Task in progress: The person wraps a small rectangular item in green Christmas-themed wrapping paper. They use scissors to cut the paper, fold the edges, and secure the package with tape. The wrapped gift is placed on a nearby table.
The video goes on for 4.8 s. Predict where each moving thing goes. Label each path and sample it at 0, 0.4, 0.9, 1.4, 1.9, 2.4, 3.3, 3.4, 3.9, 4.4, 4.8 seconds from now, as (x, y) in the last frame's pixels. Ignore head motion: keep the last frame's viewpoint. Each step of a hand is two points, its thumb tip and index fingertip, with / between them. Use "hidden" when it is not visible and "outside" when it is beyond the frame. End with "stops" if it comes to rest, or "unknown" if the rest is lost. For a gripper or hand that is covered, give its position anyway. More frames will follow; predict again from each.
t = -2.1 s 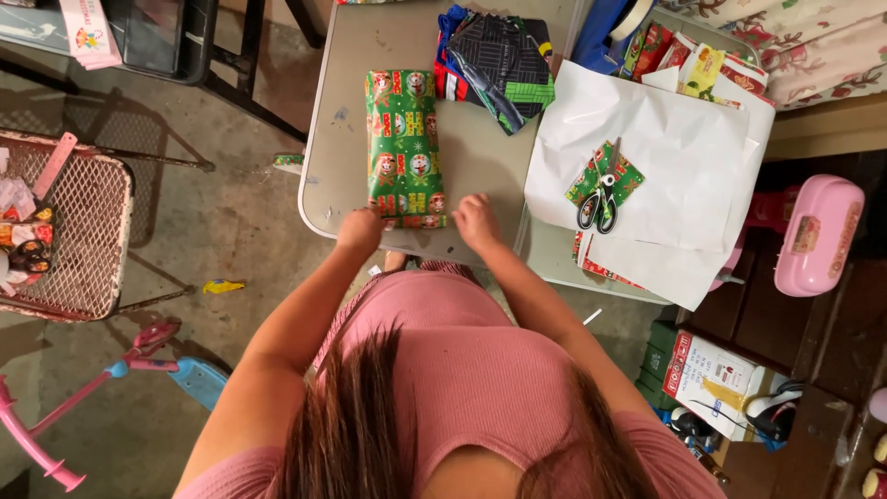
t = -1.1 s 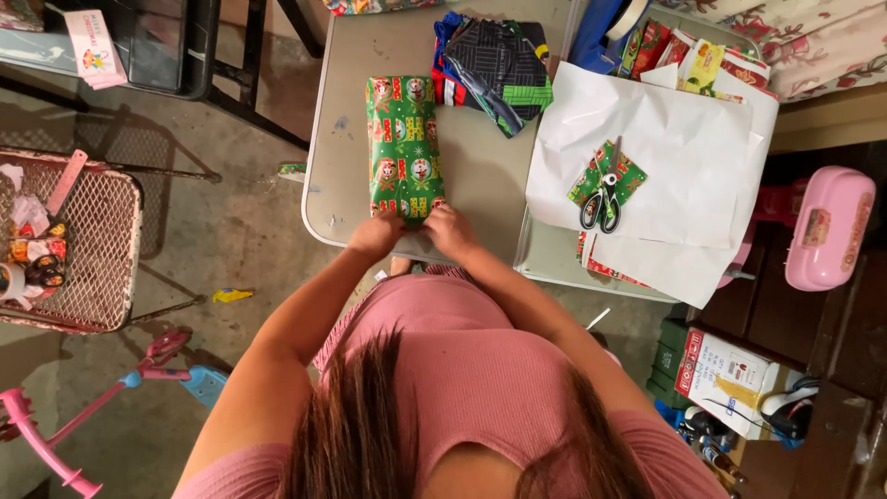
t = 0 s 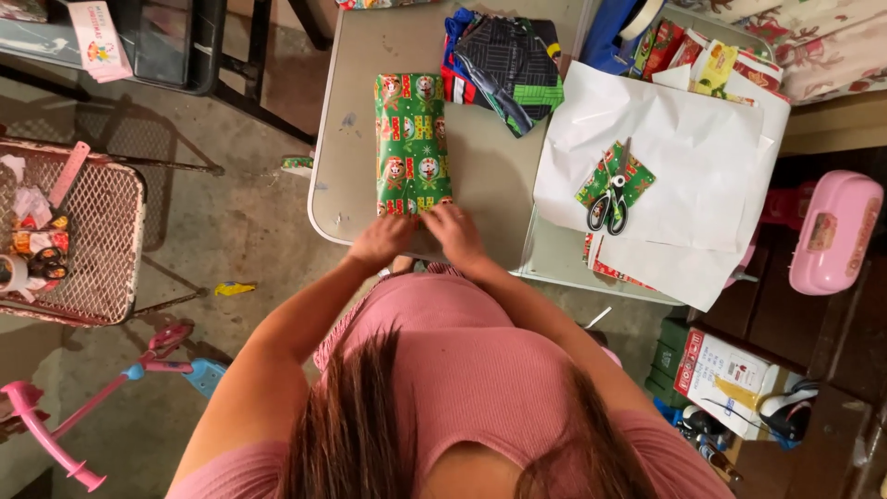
left hand: (410, 235)/(410, 229) (382, 252)/(403, 223) (414, 223)/(414, 222) (412, 221)/(411, 220) (403, 208)/(393, 207) (402, 210)/(386, 204) (410, 228)/(411, 203) (412, 228)/(423, 205) (414, 231)/(431, 208) (421, 228)/(432, 204) (421, 225)/(432, 202)
right hand: (424, 223)/(426, 211) (451, 244)/(435, 217) (442, 227)/(437, 217) (433, 220)/(434, 215) (436, 207)/(443, 203) (440, 208)/(448, 203) (464, 233)/(449, 204) (470, 234)/(456, 204) (643, 39)/(636, 59) (591, 128)/(583, 136) (563, 107)/(562, 117)

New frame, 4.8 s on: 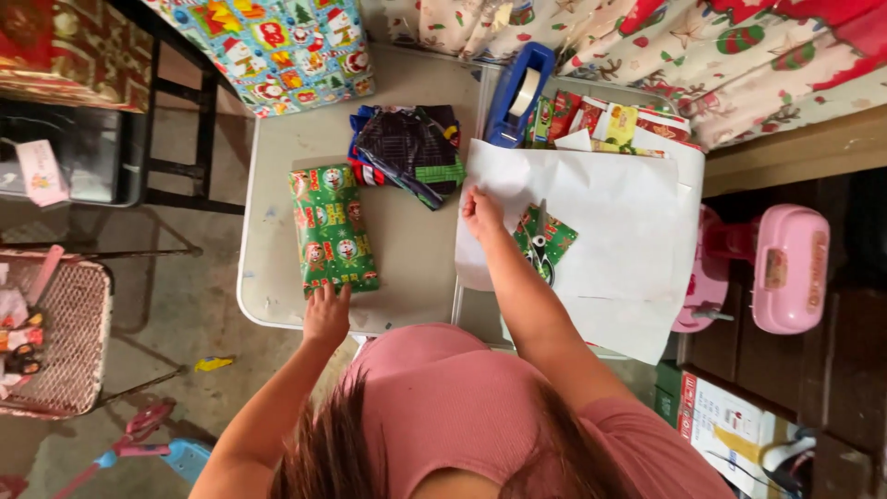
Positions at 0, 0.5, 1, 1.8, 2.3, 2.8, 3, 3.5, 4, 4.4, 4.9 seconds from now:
left hand: (339, 304)/(348, 282) (340, 303)/(349, 283) (341, 300)/(351, 281) (314, 254)/(344, 271) (304, 255)/(331, 276) (339, 276)/(331, 284) (340, 277)/(332, 282) (340, 277)/(329, 281) (343, 278)/(324, 276) (331, 280)/(309, 283) (315, 285)/(295, 284)
right hand: (472, 182)/(472, 191) (470, 181)/(468, 189) (514, 205)/(521, 210) (347, 291)/(353, 290) (353, 280)/(364, 277) (347, 277)/(364, 276) (345, 278)/(364, 275) (342, 279)/(365, 276) (382, 275)/(392, 266) (336, 278)/(349, 278) (361, 277)/(382, 278)

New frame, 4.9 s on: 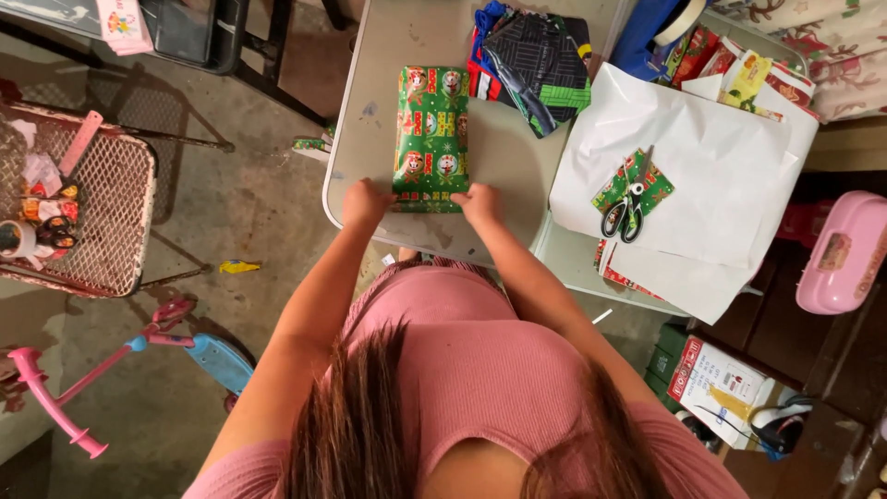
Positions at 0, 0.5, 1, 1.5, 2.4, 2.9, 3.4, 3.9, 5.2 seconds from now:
green wrapped gift: (431, 139) (426, 135) (425, 133) (428, 135) (449, 153) (450, 153) (460, 143) (431, 137) outside
smartphone: (183, 28) (183, 28) (183, 28) (183, 28) (183, 28) (183, 28) (183, 28) (183, 28) outside
left hand: (396, 200)/(374, 196) (401, 217)/(398, 216) (395, 198)/(384, 196) (402, 198)/(395, 202) (396, 195)/(397, 206) (400, 197)/(402, 196) (424, 173)/(419, 169) (393, 94)/(391, 80) outside
right hand: (446, 199)/(465, 204) (449, 203)/(465, 202) (453, 196)/(472, 190) (443, 205)/(460, 199) (472, 214)/(481, 212) (476, 218)/(484, 218) (495, 207)/(503, 185) (484, 95)/(490, 95) (451, 74)/(461, 61)

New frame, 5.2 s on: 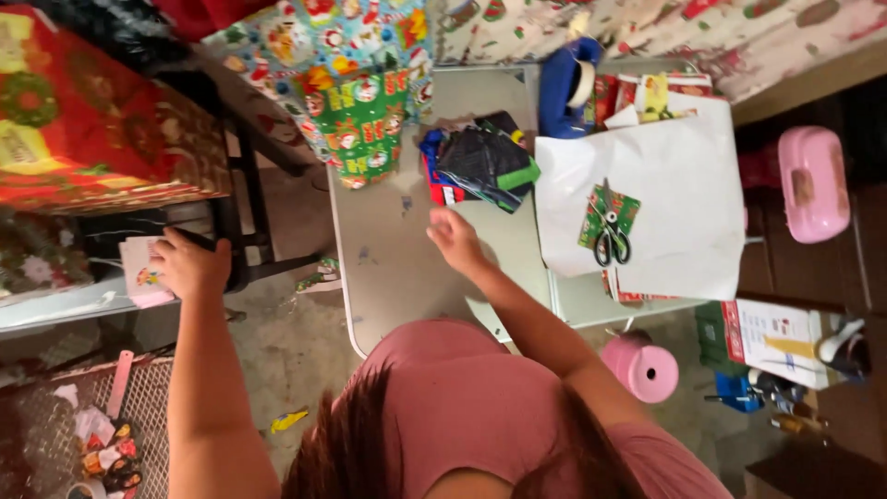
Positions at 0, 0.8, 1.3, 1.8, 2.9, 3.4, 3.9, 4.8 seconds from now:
large green wrapping paper sheet with white back: (631, 201) (631, 201) (645, 207) (649, 197) (615, 210) (570, 209) (609, 207) (697, 200)
small green wrapping paper scrap: (610, 218) (610, 218) (627, 226) (622, 223) (644, 271) (586, 238) (605, 235) (579, 217)
black and white scissors: (610, 229) (610, 229) (605, 229) (590, 232) (574, 222) stops
smartphone: (194, 243) (219, 261) stops
left hand: (225, 242)/(161, 230) (367, 269)/(347, 255) (572, 240)/(559, 242) (582, 234)/(578, 238) (605, 295)/(600, 297) (510, 279)/(529, 231) (546, 278)/(579, 248) (618, 259)/(648, 236)
right hand: (429, 229)/(432, 214) (579, 242)/(594, 229) (607, 258)/(644, 225) (617, 229)/(650, 208) (606, 162)/(611, 145) (539, 250)/(569, 224) (572, 248)/(607, 217) (576, 223)/(596, 191)

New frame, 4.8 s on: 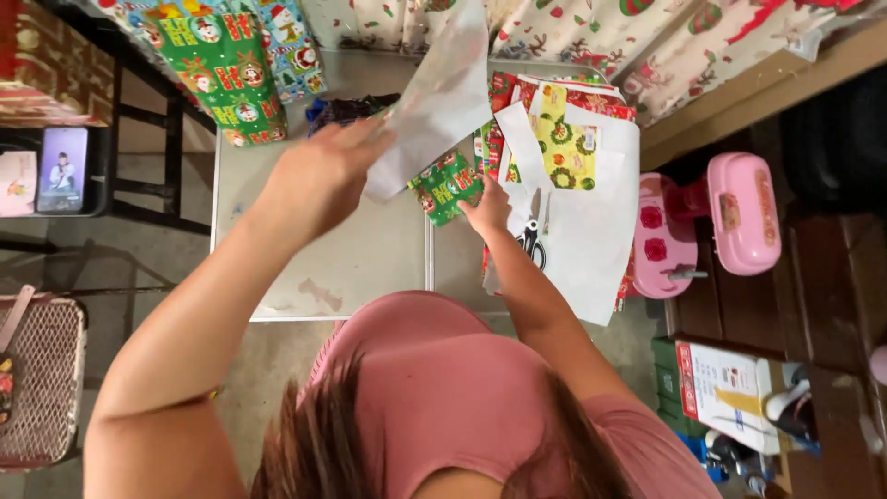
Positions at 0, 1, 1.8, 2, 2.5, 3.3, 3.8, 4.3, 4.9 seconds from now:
large green wrapping paper sheet with white back: (437, 104) (332, 155) (328, 169) (388, 170) (360, 170) (303, 240) (323, 250) (333, 248) (337, 250)
small green wrapping paper scrap: (446, 187) (513, 193) (543, 202) (531, 214) stops
left hand: (361, 163)/(390, 140) (345, 263)/(362, 234) (394, 273)/(405, 254) (417, 288)/(430, 272) (440, 300)/(450, 260) (285, 311)/(302, 299) (268, 316)/(264, 314) (241, 283)/(227, 288) (248, 275)/(233, 281)
right hand: (460, 202)/(483, 173) (528, 212)/(540, 212) (505, 230)/(509, 208) (469, 203)/(475, 176) (471, 188)/(481, 166) (446, 297)/(431, 284) (439, 304)/(441, 304) (447, 285)/(458, 287) (451, 282)/(460, 285)

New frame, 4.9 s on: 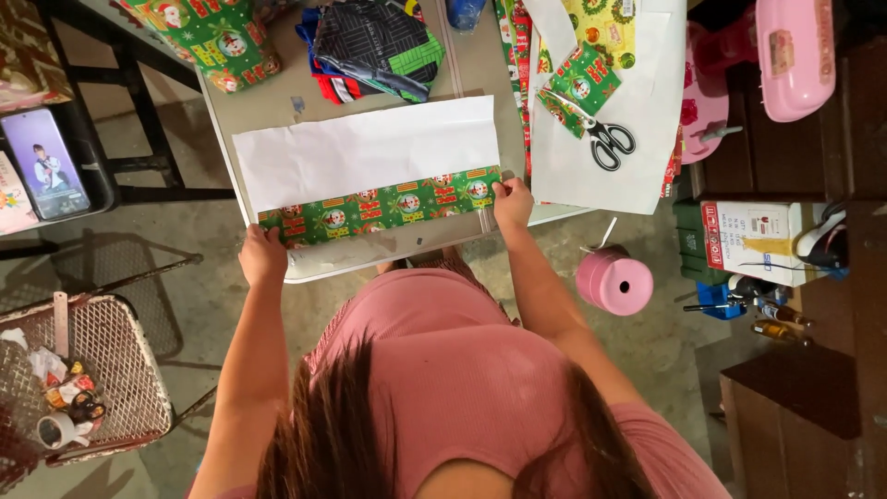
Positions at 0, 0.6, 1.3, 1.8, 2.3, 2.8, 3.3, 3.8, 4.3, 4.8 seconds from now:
left hand: (278, 223)/(265, 233) (279, 223)/(266, 231) (441, 206)/(448, 187) (428, 206)/(438, 177) (433, 215)/(417, 175) (310, 240)/(292, 208) (293, 184)/(293, 150) (400, 120)/(405, 116) (409, 141)/(418, 133) (411, 134)/(409, 134)
right hand: (492, 182)/(503, 184) (495, 182)/(505, 186) (487, 181)/(478, 178) (453, 183)/(463, 176) (432, 213)/(443, 180) (487, 205)/(501, 178) (504, 205)/(500, 186) (489, 207)/(486, 191) (488, 196)/(485, 173) (478, 184)/(432, 157)

